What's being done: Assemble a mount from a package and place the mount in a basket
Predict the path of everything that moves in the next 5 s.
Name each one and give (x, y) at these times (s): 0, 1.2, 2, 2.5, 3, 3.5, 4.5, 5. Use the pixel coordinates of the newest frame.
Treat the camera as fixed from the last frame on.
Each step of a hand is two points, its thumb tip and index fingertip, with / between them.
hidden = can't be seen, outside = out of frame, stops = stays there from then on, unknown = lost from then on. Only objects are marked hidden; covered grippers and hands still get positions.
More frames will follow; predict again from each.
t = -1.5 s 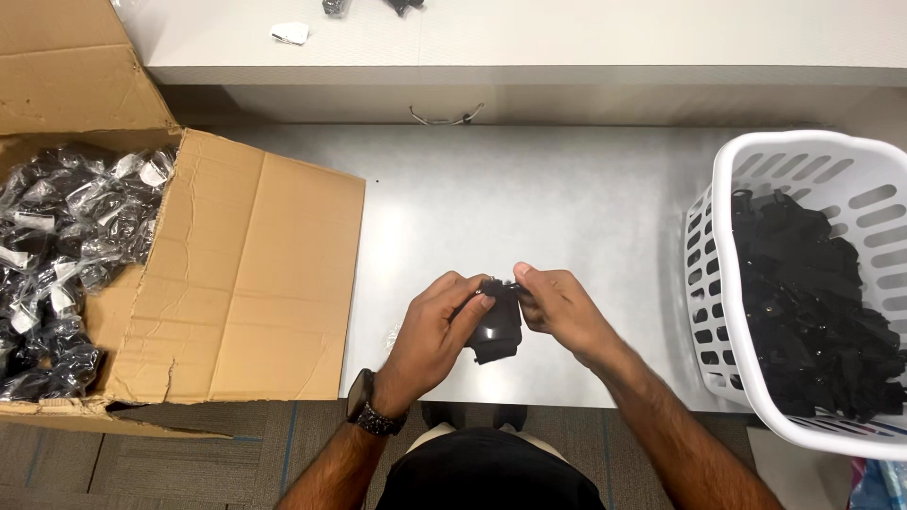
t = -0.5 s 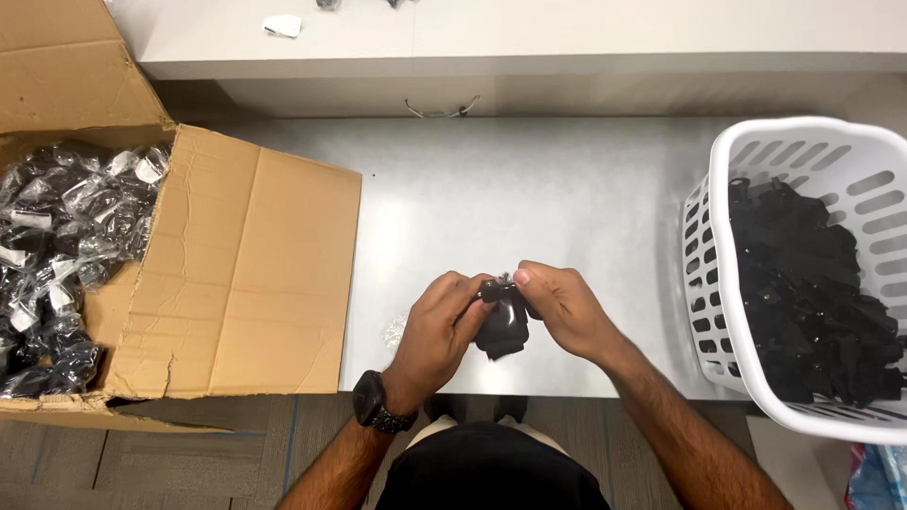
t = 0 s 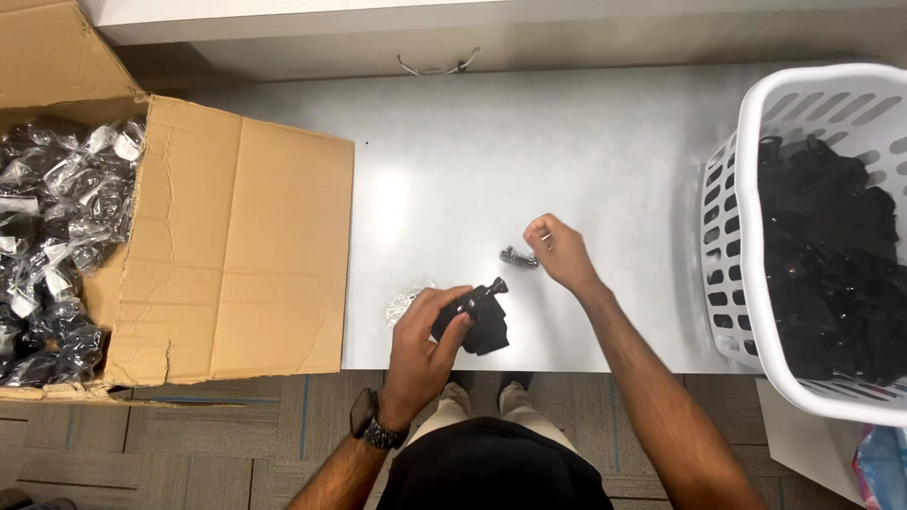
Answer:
black head strap mount: (479, 319) (491, 298) (479, 306) stops
black phone clamp: (519, 258) (541, 263) (512, 266) (533, 276) (532, 281) (514, 278) (478, 268) (481, 264)
small clear plastic wrapper: (519, 258) (541, 263) (516, 266) (539, 274) (538, 274) (519, 265) (479, 264) (485, 260)
left hand: (467, 312)/(471, 282) (501, 292)/(497, 284) (511, 277)/(496, 248) (537, 293)/(511, 261) (509, 275)/(522, 278) (508, 299)/(498, 282) (480, 283)/(481, 244) (490, 280)/(477, 246)
right hand: (530, 235)/(530, 233) (544, 282)/(550, 265) (551, 274)/(551, 254) (581, 266)/(579, 268) (569, 282)/(563, 271) (542, 267)/(544, 266) (483, 290)/(490, 257) (500, 271)/(498, 266)

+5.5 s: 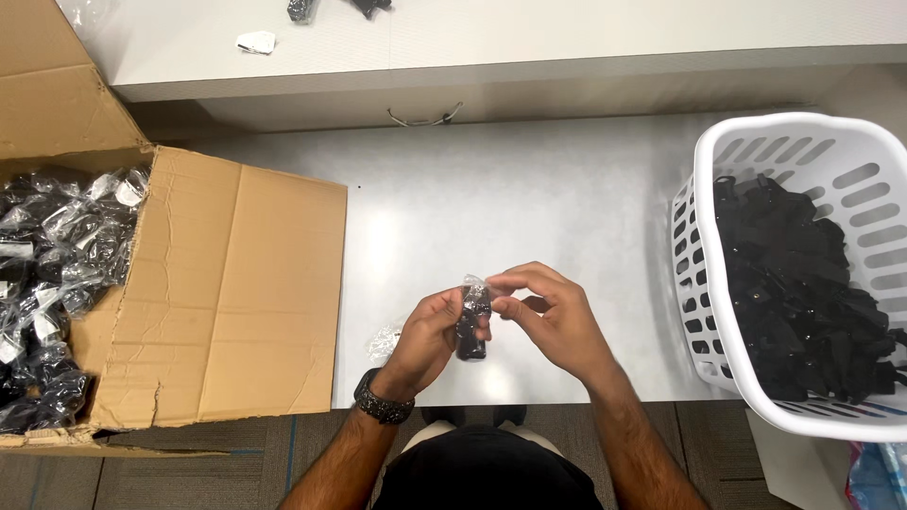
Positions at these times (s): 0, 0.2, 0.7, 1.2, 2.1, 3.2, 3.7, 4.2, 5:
black phone clamp: (472, 322) (466, 322) (480, 310) (489, 313) (471, 301) (487, 294) (502, 303) (485, 313) (487, 303)
small clear plastic wrapper: (475, 300) (477, 303) (484, 298) (488, 301) (471, 293) (473, 294) (515, 290) (482, 314) (501, 302)
left hand: (459, 285)/(491, 302) (461, 286)/(489, 290) (469, 291)/(477, 279) (477, 296)/(478, 295) (450, 274)/(450, 293) (409, 275)/(409, 281) (483, 320)/(498, 311) (465, 332)/(481, 307) (460, 310)/(450, 284)
right hand: (494, 300)/(489, 282) (502, 293)/(498, 296) (508, 289)/(494, 304) (515, 286)/(491, 287) (503, 285)/(494, 296) (541, 267)/(537, 270) (548, 267)/(545, 270) (495, 307)/(481, 305) (503, 326)/(514, 303)

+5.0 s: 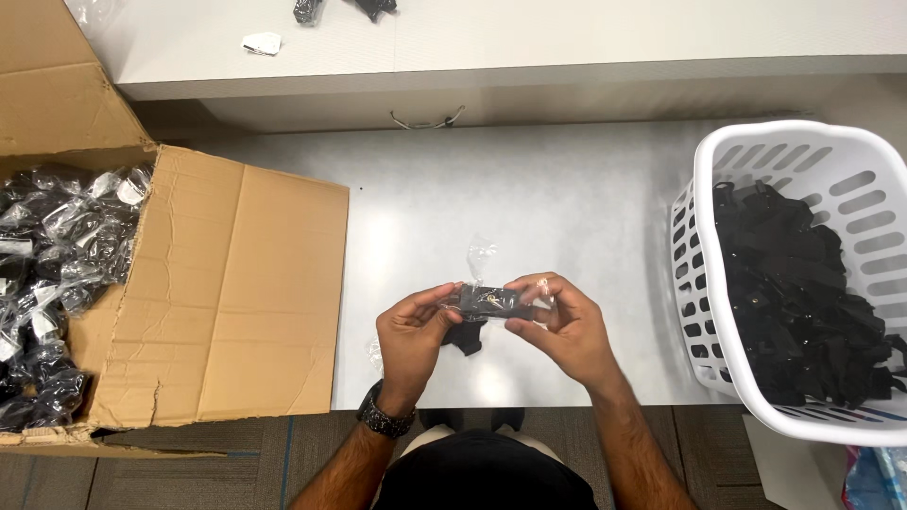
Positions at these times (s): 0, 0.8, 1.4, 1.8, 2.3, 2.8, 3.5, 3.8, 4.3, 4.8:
black head strap mount: (465, 336) (465, 336) (465, 336) (450, 301) (420, 246) (412, 327) (453, 336) (465, 367) (466, 379) (420, 319)
black phone clamp: (490, 302) (585, 268) (582, 304) (588, 323) (565, 307) (522, 300) (510, 310) (520, 306) (511, 313) (494, 313)
small clear plastic wrapper: (505, 300) (442, 258) (451, 275) stops
left hand: (464, 308)/(453, 283) (422, 276)/(421, 272) (462, 331)/(449, 328) (473, 325)/(473, 333) (474, 320)/(462, 326) (458, 317)/(445, 285) (477, 318)/(485, 293) (458, 320)/(498, 320) (486, 335)/(501, 339) (487, 332)/(473, 316)
right hand: (506, 325)/(517, 301) (610, 270)/(618, 250) (591, 285)/(582, 269) (570, 316)/(597, 289) (573, 295)/(575, 273) (504, 320)/(526, 285) (520, 331)/(517, 304) (534, 325)/(527, 300) (520, 337)/(523, 320) (508, 336)/(500, 320)

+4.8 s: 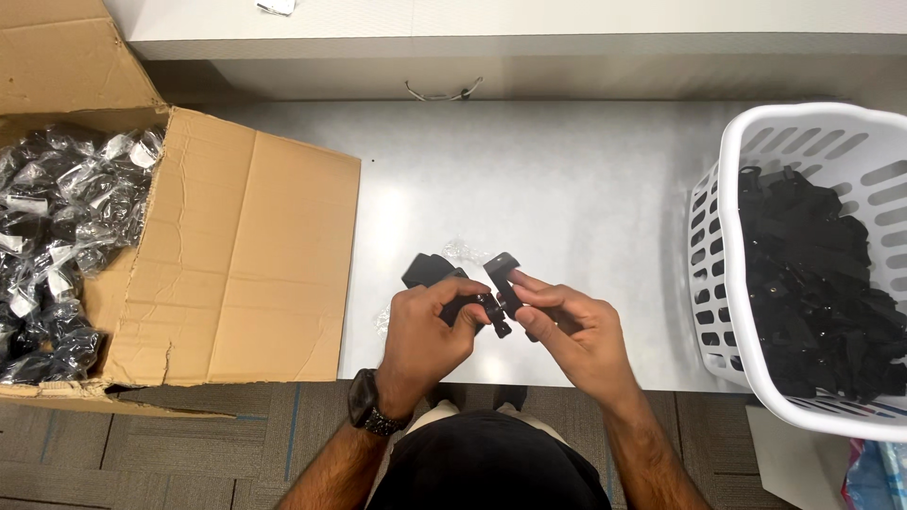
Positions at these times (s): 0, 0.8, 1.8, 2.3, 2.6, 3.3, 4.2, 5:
black head strap mount: (445, 286) (458, 303) (463, 313) (462, 317) (464, 320) (459, 314) (455, 326) (460, 341)
black phone clamp: (510, 290) (526, 310) (519, 307) (518, 311) (528, 323) (513, 307) (518, 321) (509, 322)
left hand: (503, 309)/(488, 292) (507, 317)/(496, 309) (503, 315)/(496, 305) (499, 314)/(493, 306) (512, 327)/(501, 316) (497, 314)/(484, 304) (502, 328)/(493, 316) (497, 334)/(480, 317)
right hand: (524, 314)/(516, 298) (519, 334)/(509, 305) (522, 308)/(522, 295) (526, 337)/(522, 315) (524, 308)/(541, 280) (522, 329)/(523, 322) (509, 288)/(498, 283) (497, 351)/(487, 310)

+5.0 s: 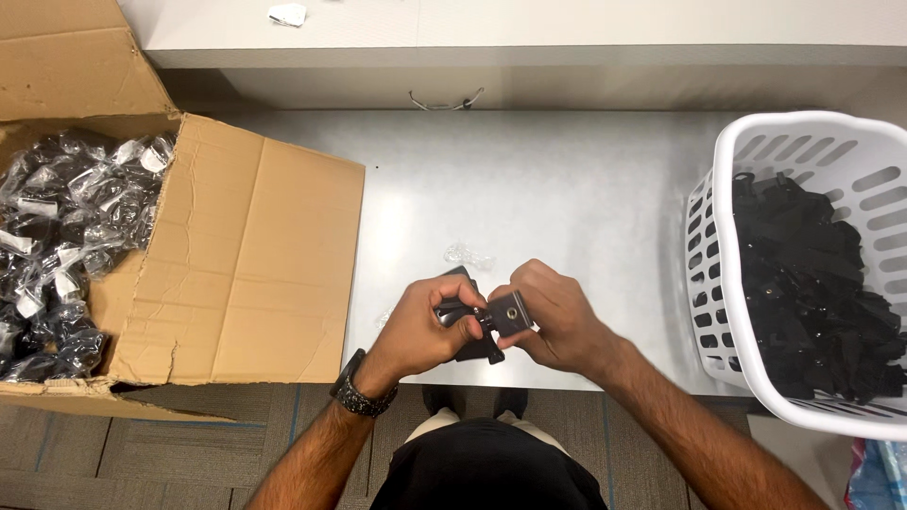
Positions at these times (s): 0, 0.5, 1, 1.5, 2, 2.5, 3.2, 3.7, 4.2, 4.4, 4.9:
black head strap mount: (465, 315) (459, 274) (473, 268) (466, 273) (468, 269) (466, 258) (478, 298) (505, 289) (505, 290) (516, 274) (552, 285)
black phone clamp: (510, 315) (519, 294) (534, 277) (519, 279) (527, 272) (522, 282) (512, 265) (568, 249) (588, 240) (612, 242) (660, 264)
left hand: (499, 325)/(481, 311) (504, 318)/(483, 307) (518, 303)/(461, 234) (508, 303)/(498, 254) (513, 289)/(497, 252) (507, 266)/(516, 258) (492, 254)/(496, 260) (465, 301)/(494, 295) (476, 363)/(491, 281) (512, 311)/(508, 265) (510, 295)/(511, 282)
right hand: (498, 341)/(489, 304) (525, 296)/(505, 317) (531, 292)/(521, 295) (506, 290)/(504, 297) (525, 273)/(511, 301) (513, 254)/(505, 310) (541, 302)/(526, 236) (558, 266)/(542, 258) (595, 251)/(561, 254) (616, 258)/(588, 253) (679, 273)/(635, 259)

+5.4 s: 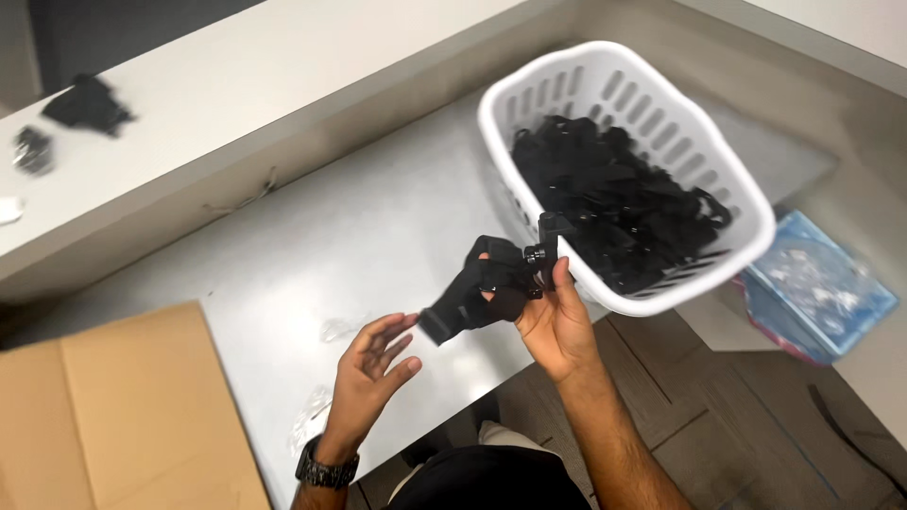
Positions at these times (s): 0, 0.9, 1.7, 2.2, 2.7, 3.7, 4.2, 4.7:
black head strap mount: (482, 288) (647, 170) hidden hidden hidden hidden hidden hidden
small clear plastic wrapper: (344, 327) (344, 327) (344, 327) (344, 327) (344, 327) (344, 395) (407, 384) (559, 358)
clear plastic bag with white label: (312, 418) (312, 418) (312, 418) (312, 418) (312, 418) (327, 408) (399, 402) (563, 358)
left hand: (419, 361)/(404, 318) (436, 329)/(436, 324) (395, 345)/(399, 340) (252, 455)/(260, 448) (282, 469)/(280, 458) (343, 394)/(344, 402) (393, 393)/(384, 392) (539, 350)/(531, 354)
right hand: (565, 259)/(524, 242) (600, 188)/(618, 162) (552, 204)/(558, 181) (332, 311)/(326, 289) (352, 342)/(314, 331) (329, 396)/(331, 386) (400, 393)/(407, 370) (535, 419)/(549, 362)

